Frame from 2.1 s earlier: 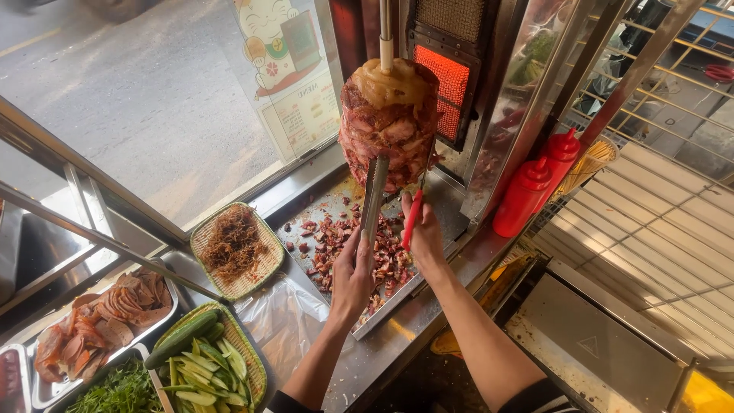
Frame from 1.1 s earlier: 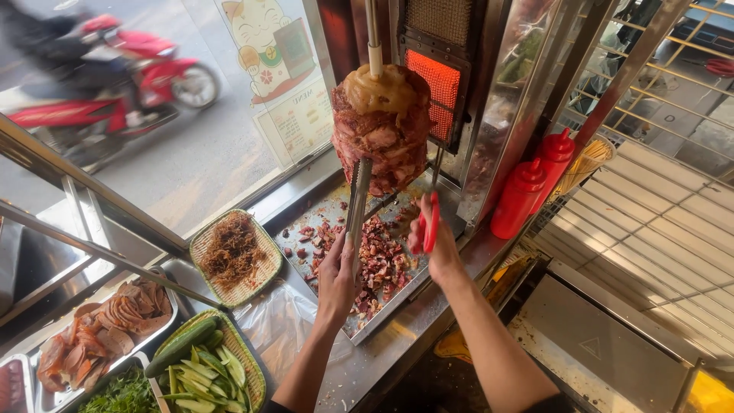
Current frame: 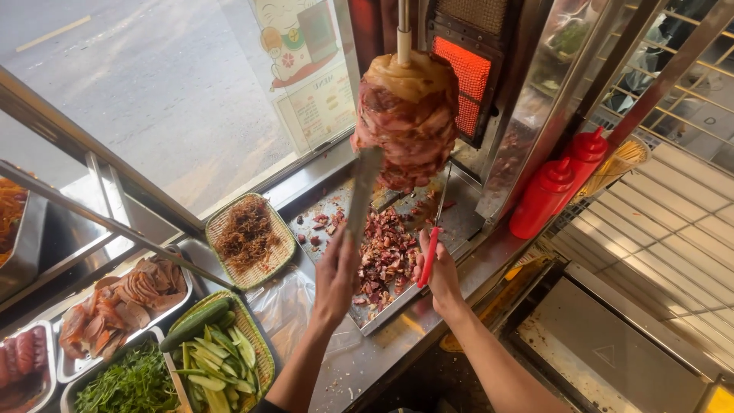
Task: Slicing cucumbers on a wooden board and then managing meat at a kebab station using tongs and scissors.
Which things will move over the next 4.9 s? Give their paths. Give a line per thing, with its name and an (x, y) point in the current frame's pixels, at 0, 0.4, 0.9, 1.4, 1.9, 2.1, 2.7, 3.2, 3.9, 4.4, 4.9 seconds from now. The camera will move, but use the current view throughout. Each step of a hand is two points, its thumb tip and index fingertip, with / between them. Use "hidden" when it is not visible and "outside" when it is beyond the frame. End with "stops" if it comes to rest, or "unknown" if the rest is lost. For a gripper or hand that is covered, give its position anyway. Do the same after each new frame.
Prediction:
metal tongs: (361, 195) (365, 188) (390, 193) (385, 190) (391, 192) (402, 194) (375, 192) (378, 185) stops
red-handled scissors: (435, 233) (433, 235) (431, 182) (452, 168) (445, 175) (445, 205) (427, 226) (439, 192) (446, 185) (443, 202) (451, 203)
left hand: (350, 237)/(348, 219) (359, 221)/(357, 206) (378, 231)/(378, 216) (371, 228)/(373, 212) (376, 228)/(378, 213) (386, 233)/(385, 215) (366, 229)/(363, 211) (367, 225)/(363, 207) stops
right hand: (422, 230)/(419, 245) (418, 233)/(422, 235) (410, 179)/(431, 185) (432, 164)/(444, 171) (426, 180)/(434, 188) (427, 202)/(430, 213) (417, 222)/(417, 225) (428, 181)/(425, 196) (438, 174)/(430, 190) (430, 199)/(425, 215) (439, 199)/(432, 214)

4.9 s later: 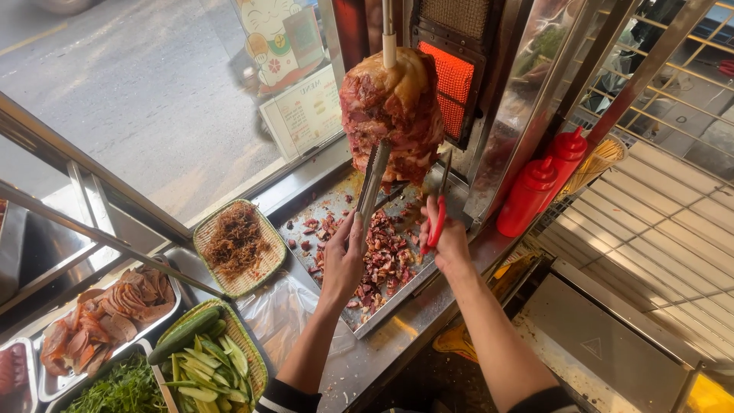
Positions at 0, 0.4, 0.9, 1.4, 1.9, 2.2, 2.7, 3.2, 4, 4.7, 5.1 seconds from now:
metal tongs: (370, 187) (372, 193) (336, 221) (316, 239) (316, 199) (325, 182) (324, 184) (314, 186) (314, 261) (304, 294) (273, 389)
red-handled scissors: (440, 203) (422, 238) (386, 268) (388, 257) (386, 209) (370, 170) (371, 168) (372, 172) (385, 247) (389, 283) (389, 285)
left hand: (355, 223)/(355, 209) (353, 226)/(354, 211) (325, 246)/(331, 243) (304, 261)/(319, 259) (308, 220)/(325, 220) (313, 197)/(331, 199) (314, 202)/(327, 200) (307, 208)/(322, 207) (319, 274)/(328, 281) (308, 323)/(307, 306) (287, 409)/(270, 399)
right hand: (428, 199)/(422, 214) (411, 233)/(407, 250) (367, 274)/(374, 285) (362, 283)/(375, 261) (371, 218)/(372, 227) (348, 168)/(357, 188) (350, 165)/(358, 186) (351, 175)/(362, 192) (355, 274)/(373, 247) (389, 318)/(398, 295) (413, 360)/(410, 350)

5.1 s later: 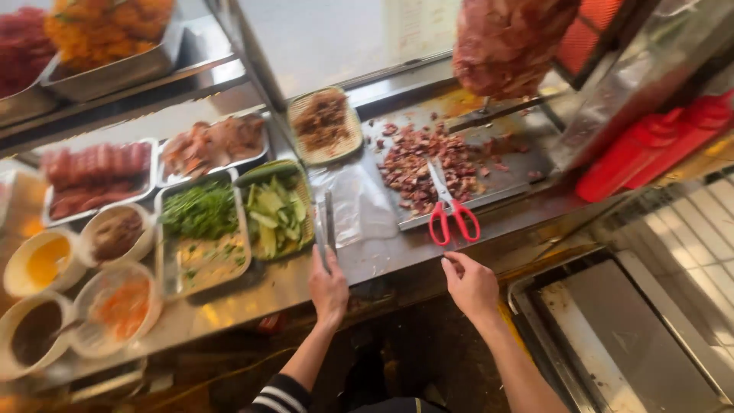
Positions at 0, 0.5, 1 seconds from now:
metal tongs: (325, 233) (311, 216) (207, 238)
left hand: (331, 250)/(319, 242) (322, 222)/(304, 212) (220, 248)/(204, 245)
right hand: (446, 263)/(446, 258) (449, 314)/(451, 305) (391, 317)/(396, 308)

